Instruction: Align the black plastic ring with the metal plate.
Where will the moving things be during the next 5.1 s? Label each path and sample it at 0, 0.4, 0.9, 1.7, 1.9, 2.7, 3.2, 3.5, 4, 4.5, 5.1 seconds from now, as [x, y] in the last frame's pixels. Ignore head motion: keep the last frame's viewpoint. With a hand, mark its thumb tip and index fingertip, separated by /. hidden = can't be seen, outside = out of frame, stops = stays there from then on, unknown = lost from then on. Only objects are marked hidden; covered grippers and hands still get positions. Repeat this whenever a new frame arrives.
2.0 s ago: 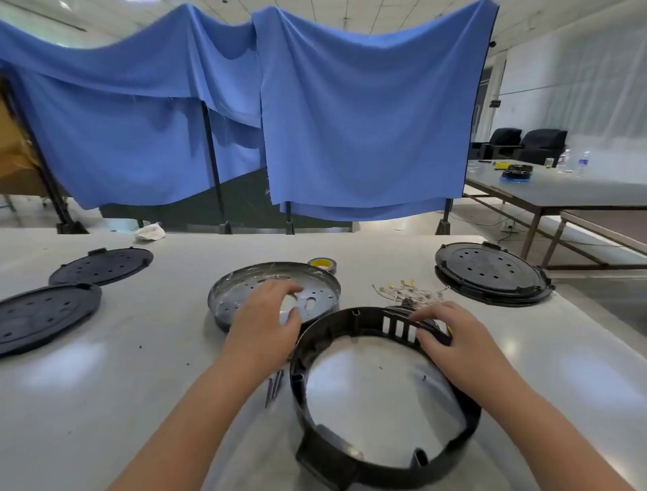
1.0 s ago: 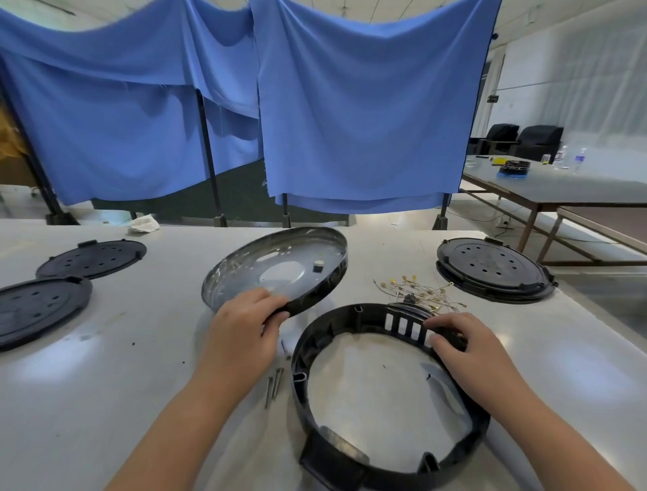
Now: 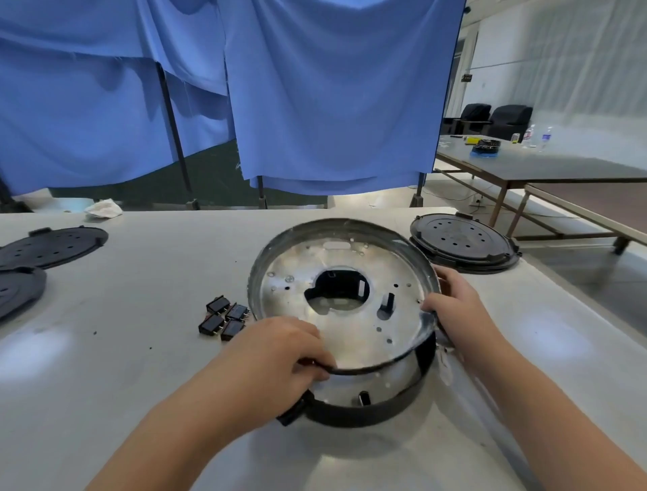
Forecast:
black plastic ring: [359, 375] [359, 375] [359, 375] [359, 375] [359, 375] [359, 375] [359, 375] [359, 375] [359, 375] [352, 365] [352, 361]
round metal plate: [344, 295] [354, 286] [369, 291] [365, 310] [361, 313] [355, 326] [351, 327] stops
left hand: [332, 364]/[344, 362] [328, 381]/[302, 365] [280, 273]/[274, 249] [270, 267]/[275, 281] [254, 263]/[266, 276] [247, 287]/[246, 311] [258, 291]/[253, 315] [259, 293]/[252, 313] [338, 329]/[328, 311] [375, 416]/[358, 398] [376, 413]/[353, 402]
right hand: [422, 305]/[415, 269] [432, 294]/[435, 254] [445, 288]/[444, 263] [432, 296]/[419, 285] [431, 302]/[417, 283] [424, 304]/[415, 301] [420, 285]/[413, 301] [428, 274]/[408, 299] [445, 260]/[420, 265] [431, 300]/[420, 299] [430, 304]/[416, 303]

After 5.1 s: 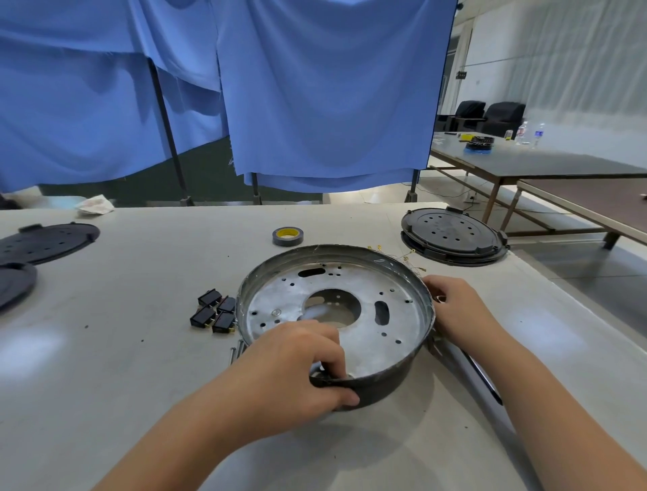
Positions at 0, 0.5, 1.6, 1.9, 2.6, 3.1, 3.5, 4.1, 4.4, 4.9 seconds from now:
black plastic ring: [340, 349] [340, 342] [361, 330] [375, 329] [361, 299] [337, 257] [277, 232] [308, 274] [321, 284] [326, 282]
round metal plate: [335, 313] [312, 276] [222, 271] [223, 276] stops
left hand: [362, 398]/[340, 387] [340, 334]/[320, 338] [253, 294]/[253, 294] [258, 309]/[253, 310] [384, 376]/[348, 371] [333, 299]/[309, 317] [226, 229]/[259, 251] [234, 245]/[257, 268] [247, 254]/[264, 274] [257, 248]/[277, 265]
right hand: [418, 295]/[405, 294] [401, 288]/[395, 284] [423, 289]/[412, 272] [435, 286]/[418, 272] [431, 273]/[424, 257] [429, 265]/[418, 270] [411, 331]/[410, 327] [426, 320]/[408, 324] [400, 291]/[394, 292] [270, 249]/[263, 246]

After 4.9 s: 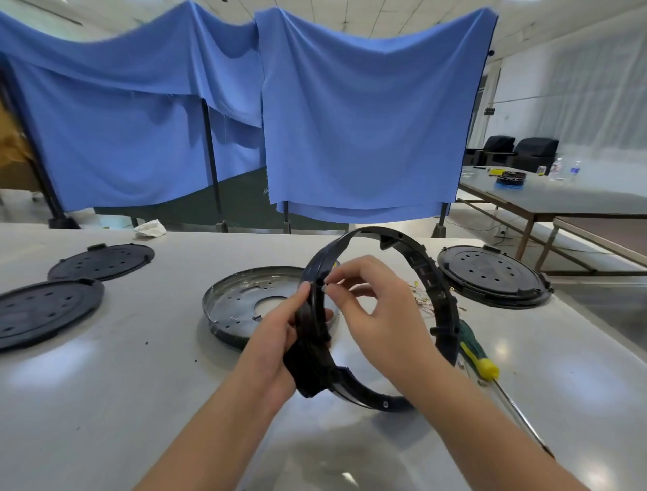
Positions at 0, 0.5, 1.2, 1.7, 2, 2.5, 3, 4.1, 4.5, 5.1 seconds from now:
black plastic ring: [376, 319] [376, 320] [375, 319] [360, 318] [354, 320] [348, 324] [346, 324] [349, 322] [353, 326] [358, 327]
small metal nut: hidden hidden hidden hidden hidden hidden [428, 334] [431, 334] [438, 337] [444, 341]
left hand: [314, 283]/[331, 300] [316, 283]/[335, 296] [320, 286]/[329, 309] [294, 280]/[298, 311] [289, 282]/[298, 307] [277, 282]/[288, 307] [277, 283]/[288, 302] [281, 281]/[292, 304] [285, 286]/[297, 306] [288, 285]/[298, 304]
right hand: [329, 286]/[325, 283] [325, 283]/[322, 281] [349, 286]/[346, 287] [464, 292]/[456, 290] [453, 350]/[447, 345] [450, 352]/[447, 352] [428, 335]/[429, 335] [465, 353]/[462, 354] [481, 376]/[468, 370] [464, 307]/[458, 305]

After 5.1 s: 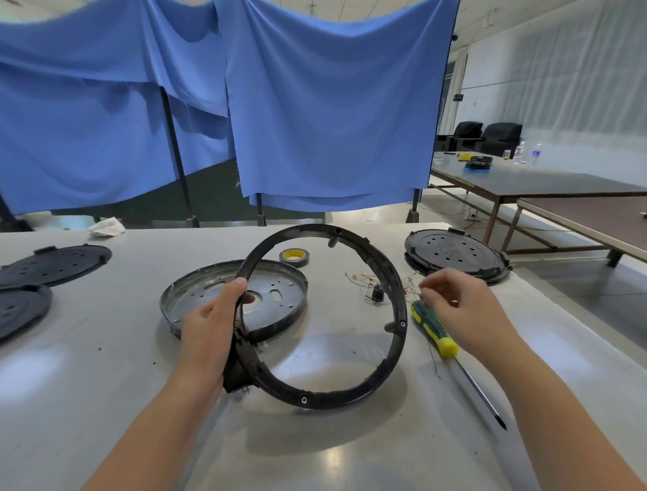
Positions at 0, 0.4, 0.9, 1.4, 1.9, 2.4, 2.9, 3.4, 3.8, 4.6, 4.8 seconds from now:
black plastic ring: [318, 316] [320, 316] [322, 316] [326, 316] [309, 303] [297, 292] [301, 291] [307, 291] [311, 283] [361, 335] [359, 337]
left hand: [242, 278]/[257, 297] [246, 273]/[260, 297] [246, 276]/[262, 297] [250, 276]/[263, 296] [241, 274]/[244, 304] [253, 280]/[244, 302] [278, 292]/[255, 308] [293, 296]/[271, 308] [309, 306]/[288, 300] [381, 379]/[355, 367] [379, 380]/[354, 371]
right hand: [423, 290]/[418, 288] [369, 231]/[360, 228] [353, 223]/[349, 223] [349, 226]/[351, 217] [374, 235]/[371, 228] [383, 236]/[366, 226] [370, 241]/[347, 241] [376, 235]/[358, 239] [368, 212]/[362, 224] [428, 292]/[410, 323] [424, 292]/[405, 325]

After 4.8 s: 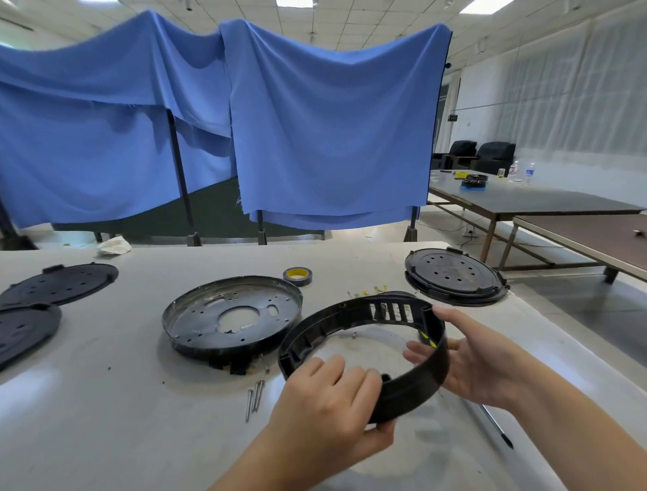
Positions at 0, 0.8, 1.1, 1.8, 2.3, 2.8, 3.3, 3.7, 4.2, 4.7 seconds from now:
black plastic ring: [364, 356] [366, 384] [357, 392] [359, 402] [352, 416] [348, 405] [332, 404] [329, 401] [323, 406] [320, 409]
left hand: [384, 399]/[360, 390] [422, 418]/[426, 427] [406, 419]/[407, 443] [416, 456]/[424, 459] outside/[404, 477] outside/[377, 476] [343, 465]/[300, 488] [296, 438]/[279, 452] [356, 331]/[370, 306] [352, 340]/[375, 316]
right hand: [426, 312]/[408, 344] [430, 356]/[422, 379] [413, 351]/[417, 373] [417, 370]/[418, 390] [419, 368]/[440, 412] [425, 377]/[442, 427] [411, 374]/[454, 419] [403, 334]/[394, 330] [371, 342]/[365, 342] [367, 337]/[358, 336]

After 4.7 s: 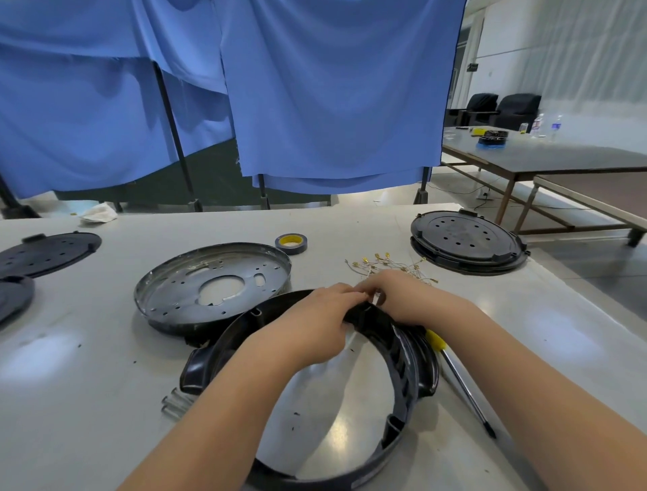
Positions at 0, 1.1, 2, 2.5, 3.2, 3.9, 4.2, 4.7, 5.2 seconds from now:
left hand: [345, 315]/[373, 288] [346, 304]/[372, 286] [344, 295]/[368, 280] [341, 295]/[363, 276] [335, 315]/[378, 291] [334, 315]/[379, 292] [336, 317]/[379, 292] [335, 314]/[379, 291] [238, 298]/[259, 289]
right hand: [364, 311]/[353, 309] [371, 316]/[371, 320] [375, 324]/[367, 326] [363, 306]/[354, 318] [369, 302]/[364, 320] [367, 304]/[379, 314] [368, 307]/[382, 314] [365, 307]/[368, 317] [363, 306]/[367, 312]

